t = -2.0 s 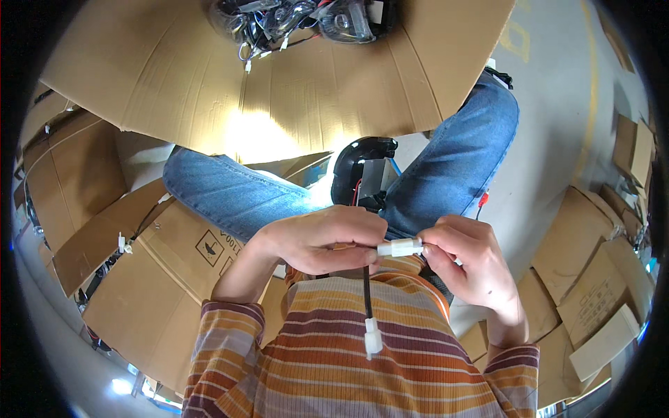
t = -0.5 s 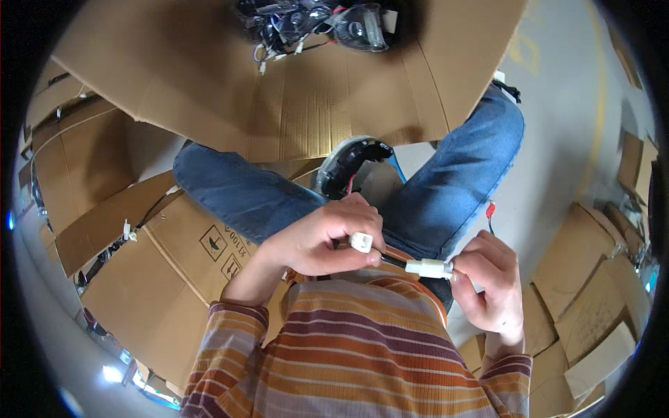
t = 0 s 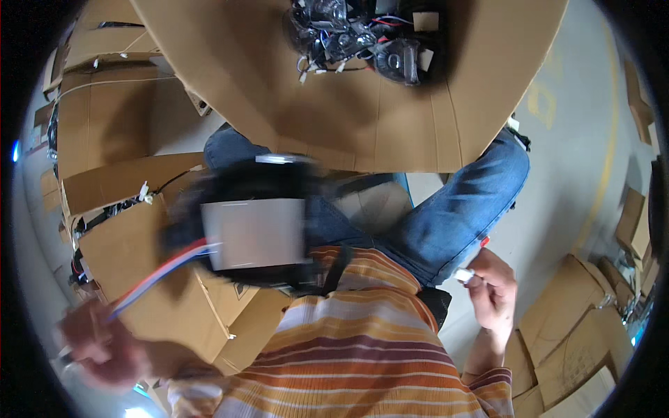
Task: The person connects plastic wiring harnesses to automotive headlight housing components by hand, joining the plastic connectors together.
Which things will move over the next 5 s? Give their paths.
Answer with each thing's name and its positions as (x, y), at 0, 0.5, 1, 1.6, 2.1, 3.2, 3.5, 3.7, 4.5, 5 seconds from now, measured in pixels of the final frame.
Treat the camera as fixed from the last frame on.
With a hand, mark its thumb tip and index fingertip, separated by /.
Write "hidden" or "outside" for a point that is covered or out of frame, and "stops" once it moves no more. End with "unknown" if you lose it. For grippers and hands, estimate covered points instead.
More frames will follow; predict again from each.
black headlight housing with wires: (251, 228) (87, 316) hidden hidden hidden hidden hidden hidden hidden hidden
black headlight housing with wires: (397, 61) (397, 61) (397, 61) (389, 53) (365, 59) (354, 81) (361, 86) (372, 84) (384, 171) (389, 179)
white test lead connector: (464, 276) (434, 281) (444, 247) (447, 211) (444, 208) (456, 212) (451, 218) (448, 224) (439, 258) (435, 274)
right hand: (467, 278)/(468, 276) (443, 283)/(444, 282) (453, 252)/(455, 251) (454, 215)/(454, 216) (453, 213)/(453, 213) (464, 217)/(466, 217) (461, 225)/(461, 225) (459, 231)/(459, 230) (449, 263)/(453, 259) (451, 280)/(449, 280)

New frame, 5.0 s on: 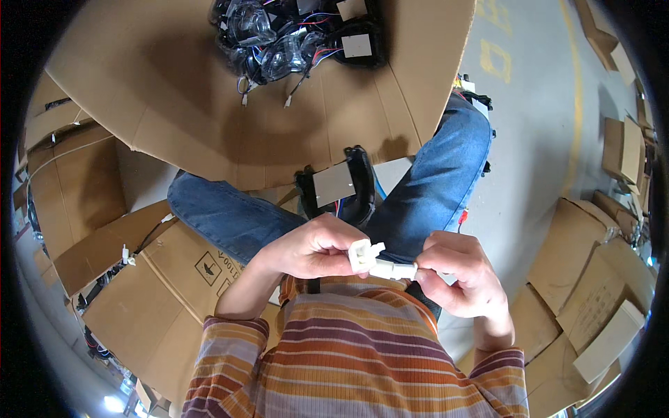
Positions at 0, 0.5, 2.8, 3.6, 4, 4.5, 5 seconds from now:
black headlight housing with wires: (359, 46) (359, 46) (359, 46) (363, 57) (357, 47) (336, 145) (339, 198)
white test lead connector: (406, 272) (428, 254) (419, 258) (433, 210) (427, 217) (405, 263) (409, 281)
left hand: (365, 273)/(355, 271) (376, 241)/(392, 237) (67, 266)/(64, 241) (335, 51)/(335, 56) (346, 53)/(355, 60) (355, 170)/(365, 171) (361, 242)/(369, 240)
right hand: (424, 273)/(421, 275) (442, 261)/(441, 261) (429, 261)/(429, 267) (440, 211)/(431, 211) (435, 218)/(430, 225) (418, 267)/(420, 267) (420, 284)/(422, 285)

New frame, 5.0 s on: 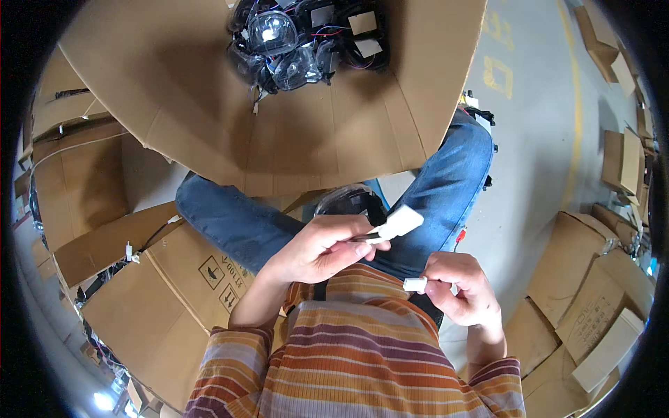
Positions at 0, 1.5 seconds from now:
white test lead connector: (415, 285) (432, 283)
left hand: (370, 247)/(378, 245) (358, 262)/(371, 258)
right hand: (425, 287)/(428, 289) (443, 284)/(444, 285)

